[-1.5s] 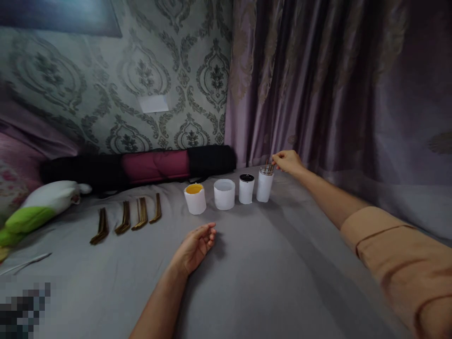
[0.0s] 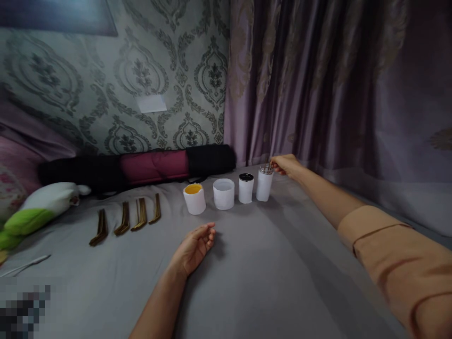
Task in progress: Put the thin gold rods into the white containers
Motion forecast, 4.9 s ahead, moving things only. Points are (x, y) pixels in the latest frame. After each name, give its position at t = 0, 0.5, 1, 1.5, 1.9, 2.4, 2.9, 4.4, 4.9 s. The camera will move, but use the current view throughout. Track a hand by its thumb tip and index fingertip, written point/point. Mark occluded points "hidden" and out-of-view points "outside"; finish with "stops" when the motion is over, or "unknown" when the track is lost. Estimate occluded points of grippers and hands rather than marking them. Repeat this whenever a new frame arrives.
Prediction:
left hand: (209, 227)/(214, 224) (209, 227)/(213, 224) (208, 226)/(212, 224) (208, 227)/(212, 224) (208, 226)/(212, 224) (209, 226)/(212, 225) (209, 226)/(212, 224) (206, 224)/(205, 221) (199, 222)/(199, 220)
right hand: (271, 162)/(271, 164) (273, 158)/(272, 162) (278, 157)/(275, 159) (286, 151)/(280, 154) (290, 151)/(283, 155) (273, 164)/(270, 171) (243, 190)/(240, 196) (231, 205)/(228, 214) (231, 205)/(228, 215)

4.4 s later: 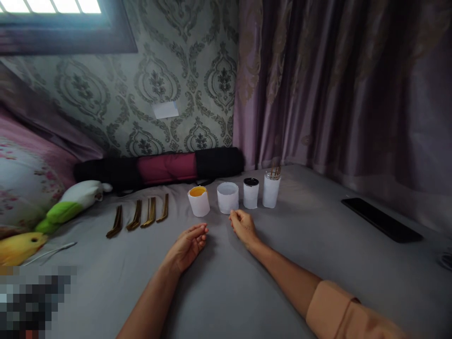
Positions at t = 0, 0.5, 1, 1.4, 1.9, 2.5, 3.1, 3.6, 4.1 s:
left hand: (206, 228)/(206, 224) (200, 225)/(200, 223) (185, 222)/(183, 222) (171, 217)/(171, 217) (163, 214)/(162, 215) (165, 214)/(163, 215) stops

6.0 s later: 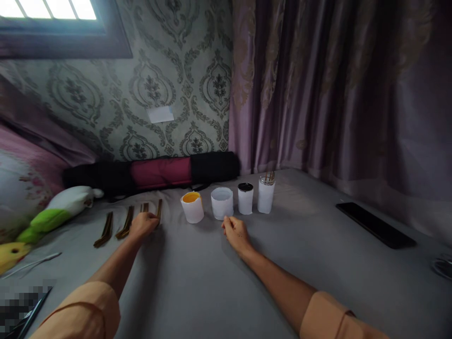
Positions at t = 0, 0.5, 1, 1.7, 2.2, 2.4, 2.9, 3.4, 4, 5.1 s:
thin gold long-handled utensil: hidden hidden hidden (166, 215) (169, 218) (170, 220) (169, 220) (164, 209) (184, 205) (220, 215)
right hand: (225, 217)/(222, 228) (225, 217)/(222, 228) (226, 217)/(222, 228) (225, 217)/(222, 229) (226, 217)/(222, 228) (226, 217)/(223, 229) (225, 218)/(222, 229) (224, 218)/(222, 229) (222, 219)/(219, 228) (213, 227)/(211, 221)

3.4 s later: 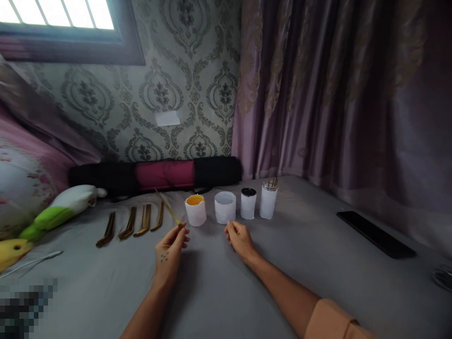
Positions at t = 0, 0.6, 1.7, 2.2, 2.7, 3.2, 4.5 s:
thin gold long-handled utensil: (170, 210) (190, 207) (225, 218) (224, 227) (222, 229) (221, 230) (228, 227)
left hand: (185, 230)/(185, 224) (195, 235)/(199, 226) (201, 243)/(207, 234) (202, 244)/(207, 236) (201, 242)/(206, 237) (199, 241)/(205, 238) (205, 239)/(211, 239)
right hand: (228, 221)/(225, 233) (226, 223)/(223, 231) (218, 230)/(216, 225) (217, 234)/(214, 228) (218, 230)/(214, 230) (220, 228)/(215, 230) (221, 228)/(219, 231)

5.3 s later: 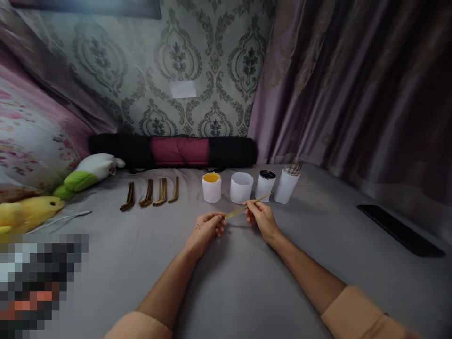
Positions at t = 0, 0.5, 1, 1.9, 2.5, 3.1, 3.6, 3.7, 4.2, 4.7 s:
thin gold long-handled utensil: (247, 207) (244, 208) (242, 207) (242, 208) (253, 201) (300, 173) (319, 151) (319, 149) (314, 150) (304, 159)
left hand: (224, 216)/(227, 215) (223, 215)/(225, 215) (223, 214)/(224, 214) (221, 214)/(222, 214) (219, 214)/(220, 214) (216, 215)/(218, 213) stops
right hand: (249, 202)/(244, 205) (269, 194)/(257, 198) (272, 194)/(263, 196) (268, 195)/(266, 199) (279, 187)/(278, 191) (337, 155)/(332, 159) (363, 126)/(355, 131) (364, 123)/(355, 127) (344, 124)/(338, 127) (321, 132)/(318, 135)

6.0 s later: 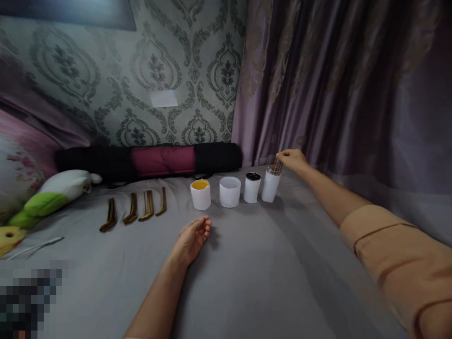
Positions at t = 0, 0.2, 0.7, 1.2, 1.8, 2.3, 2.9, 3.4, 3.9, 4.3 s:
right hand: (277, 155)/(277, 157) (277, 158)/(277, 160) (277, 159)/(275, 160) (278, 158)/(277, 159) (281, 156)/(279, 157) (288, 146)/(284, 149) (291, 144)/(284, 151) (279, 160)/(272, 169) (242, 193)/(239, 202) (231, 203)/(228, 212)

